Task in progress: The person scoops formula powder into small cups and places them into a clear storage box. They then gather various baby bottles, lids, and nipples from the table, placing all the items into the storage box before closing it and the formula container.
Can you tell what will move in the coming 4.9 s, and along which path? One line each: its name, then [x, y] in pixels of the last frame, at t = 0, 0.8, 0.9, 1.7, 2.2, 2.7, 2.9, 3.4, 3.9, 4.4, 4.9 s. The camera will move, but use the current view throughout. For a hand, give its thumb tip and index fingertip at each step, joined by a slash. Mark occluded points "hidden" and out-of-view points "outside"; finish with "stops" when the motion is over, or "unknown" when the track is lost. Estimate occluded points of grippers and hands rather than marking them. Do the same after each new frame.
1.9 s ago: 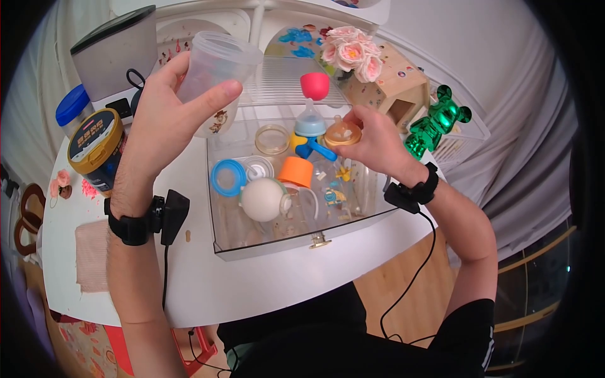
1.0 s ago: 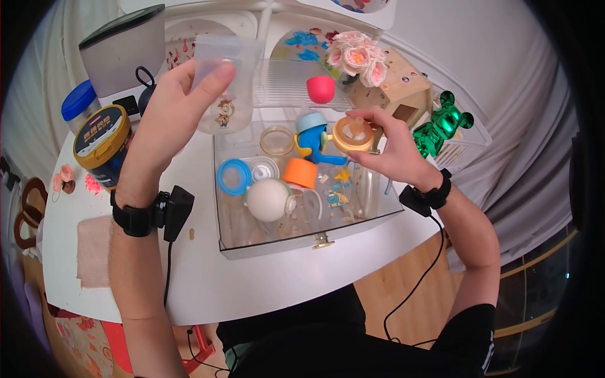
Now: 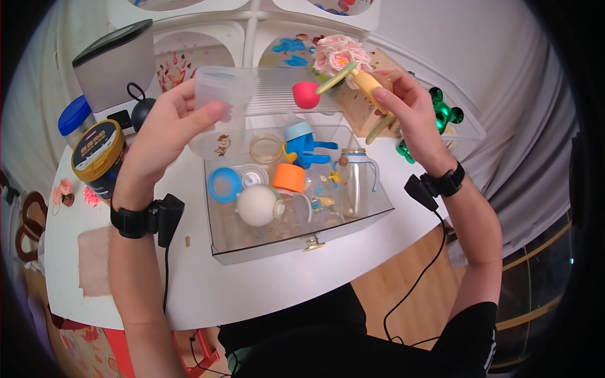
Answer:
clear sippy cup with cartoon print: [221, 112] [223, 113] [223, 113] [222, 114] [221, 113] [221, 112] [223, 113] [219, 112] [223, 114] [232, 121] [237, 134]
yellow bottle top with green handles: [372, 91] [344, 131] [340, 152] [315, 178] stops
light blue nipple ring: [298, 129] [298, 129] [298, 129] [303, 140] [293, 150] [300, 155] [307, 214] [303, 209] stops
blue and yellow sippy lid with handles: [302, 149] [302, 149] [302, 149] [302, 149] [302, 149] [302, 149] [302, 149] [287, 159] [293, 147] [318, 106] [334, 46]
left hand: [220, 102]/[226, 92] [228, 112]/[229, 91] [229, 113]/[229, 91] [228, 115]/[227, 93] [228, 116]/[226, 93] [228, 115]/[226, 94] [229, 116]/[227, 95] [225, 114]/[223, 93] [230, 119]/[228, 91] [239, 127]/[236, 101] [241, 146]/[242, 119]
right hand: [375, 89]/[371, 81] [348, 140]/[346, 112] [345, 163]/[339, 132] [313, 136]/[317, 126] [299, 158]/[291, 141] [292, 156]/[293, 147] [293, 165]/[292, 161] [306, 164]/[296, 155] [315, 144]/[315, 134] [342, 114]/[347, 110] [358, 76]/[359, 79]

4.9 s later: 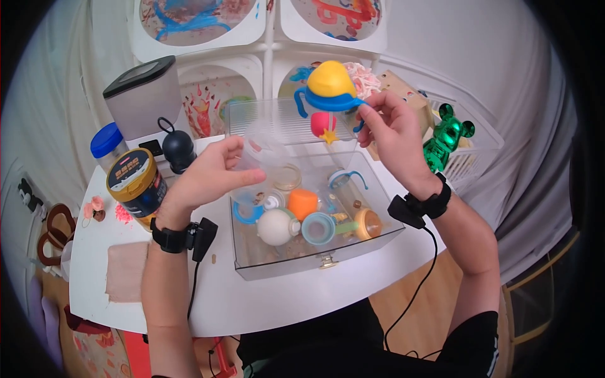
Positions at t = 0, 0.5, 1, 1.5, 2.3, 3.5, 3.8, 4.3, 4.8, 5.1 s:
clear sippy cup with cartoon print: [257, 165] [257, 137] [234, 137] [233, 149] [257, 157] [249, 146] [252, 146] [257, 129] [257, 133] [255, 135]
blue and yellow sippy lid with handles: [331, 87] [253, 78] [232, 98] [238, 109] [268, 124] [244, 100] [229, 103] [217, 98] [216, 106] [214, 108]
left hand: [261, 176]/[261, 152] [262, 155]/[255, 135] [243, 135]/[221, 108] [249, 141]/[209, 101] [270, 167]/[245, 113] [260, 154]/[228, 99] [238, 138]/[215, 96] [199, 111]/[198, 91] [206, 119]/[201, 97] [217, 128]/[202, 96]
right hand: [359, 108]/[361, 111] [305, 100]/[304, 106] [266, 124]/[270, 127] [268, 136]/[269, 127] [284, 146]/[279, 123] [252, 161]/[266, 105] [247, 179]/[258, 118] [253, 163]/[266, 112] stops

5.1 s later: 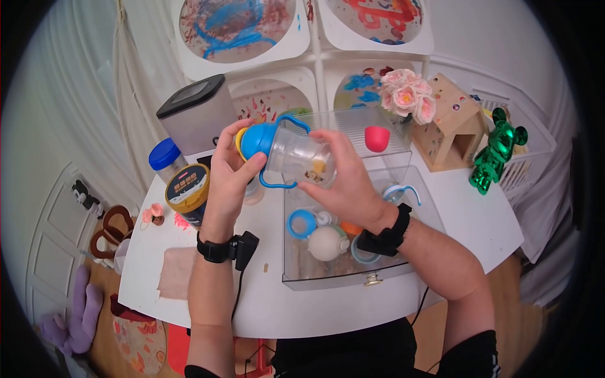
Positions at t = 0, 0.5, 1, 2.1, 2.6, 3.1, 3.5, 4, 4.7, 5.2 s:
clear sippy cup with cartoon print: [303, 159] [304, 156] [300, 160] [305, 157] [310, 149] [314, 146] [313, 164] [315, 176] [310, 177] [319, 179]
blue and yellow sippy lid with handles: [256, 143] [255, 142] [263, 156] [257, 142] [268, 130] [278, 128] [286, 136] [297, 146] [289, 155] [297, 157]
left hand: [266, 154]/[251, 121] [261, 151]/[252, 117] [256, 139]/[270, 143] [269, 151]/[252, 114] [269, 143]/[243, 112] [272, 147]/[254, 121] [277, 153]/[256, 115] [296, 170]/[278, 119] [291, 162]/[279, 127] [288, 166]/[285, 128]
right hand: [305, 182]/[313, 132] [301, 178]/[315, 137] [306, 186]/[310, 137] [308, 160]/[311, 140] [300, 172]/[319, 138] [304, 176]/[329, 129] [302, 186]/[313, 135] [302, 190]/[316, 141] [304, 193]/[314, 144] [307, 189]/[317, 147]

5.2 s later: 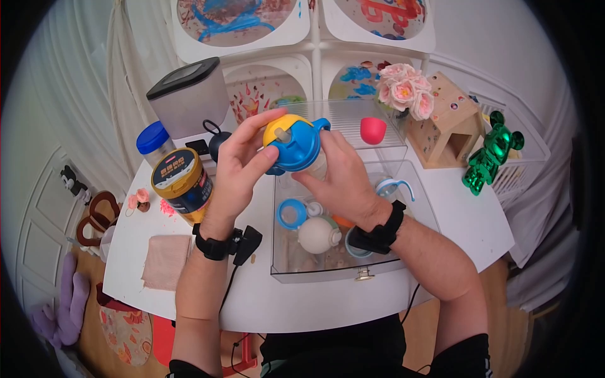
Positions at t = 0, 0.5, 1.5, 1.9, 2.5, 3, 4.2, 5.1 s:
blue and yellow sippy lid with handles: [292, 143] [295, 145] [288, 138] [287, 139] [283, 136] [282, 133] [292, 144] [291, 145]
left hand: [283, 151]/[281, 111] [284, 149]/[285, 111] [302, 172]/[289, 111] [302, 173]/[299, 122] [295, 163]/[274, 102] [303, 171]/[272, 101] [289, 157]/[282, 113] [277, 148]/[283, 114]
right hand: [300, 177]/[313, 134] [299, 177]/[313, 135] [291, 184]/[305, 144] [291, 184]/[305, 146] [293, 183]/[308, 143] [293, 180]/[309, 142] [296, 179]/[309, 137] [300, 178]/[312, 136]

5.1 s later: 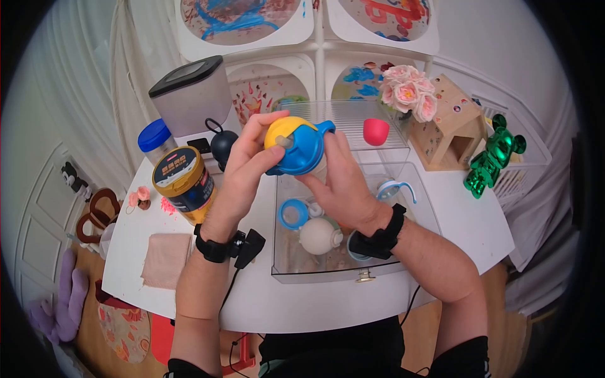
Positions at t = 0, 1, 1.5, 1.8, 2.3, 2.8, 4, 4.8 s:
clear sippy cup with cartoon print: [316, 170] [313, 172] [310, 173] [309, 173] [309, 173] [307, 173] [324, 188] [434, 153]
blue and yellow sippy lid with handles: [294, 146] [293, 143] [289, 146] [288, 146] [289, 147] [289, 142] [299, 147] [444, 117]
left hand: [281, 148]/[287, 114] [270, 160]/[274, 109] [260, 165]/[275, 113] [262, 165]/[275, 113] [260, 166]/[273, 114] [269, 164]/[272, 108] [314, 178]/[295, 111] [293, 175]/[292, 127]
right hand: [302, 178]/[315, 136] [295, 182]/[308, 138] [295, 184]/[307, 140] [295, 185]/[308, 140] [297, 184]/[309, 139] [295, 185]/[308, 142] [307, 196]/[312, 120] [428, 149]/[451, 101]

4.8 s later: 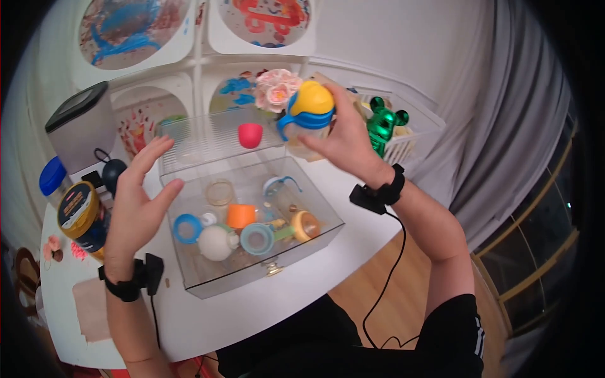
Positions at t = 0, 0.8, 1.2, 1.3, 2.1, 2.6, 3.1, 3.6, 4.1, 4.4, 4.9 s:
clear sippy cup with cartoon print: [305, 140] [347, 173] [349, 167] [346, 167] hidden hidden hidden hidden [328, 172] stops
yellow bottle top with green handles: [304, 226] [304, 226] [304, 226] [304, 226] [304, 226] [304, 226] [304, 226] [304, 226] [304, 225] [301, 223] [294, 143]
blue and yellow sippy lid with handles: [310, 106] [355, 156] [351, 150] [348, 149] [333, 153] stops
clear amber-tinted baby bottle: [220, 197] [220, 197] [220, 197] [220, 197] [220, 197] [220, 196] [213, 178] [192, 161] [181, 156] [182, 157] [198, 177]
left hand: [177, 187]/[169, 141] [173, 184]/[169, 145] [163, 172]/[152, 130] [163, 176]/[154, 136] [181, 184]/[171, 196] [153, 184]/[163, 167] [168, 184]/[171, 163] [197, 196]/[177, 149] [192, 186]/[166, 144] [191, 188]/[164, 144] [196, 208]/[183, 164]
right hand: [299, 138]/[317, 91] [348, 170]/[362, 142] [344, 165]/[358, 135] [342, 165]/[356, 133] [271, 152]/[261, 146] [247, 194]/[233, 192] [237, 178]/[236, 172] [225, 168]/[218, 150] [301, 234]/[304, 211] [302, 238]/[305, 215] [298, 153]/[287, 127]

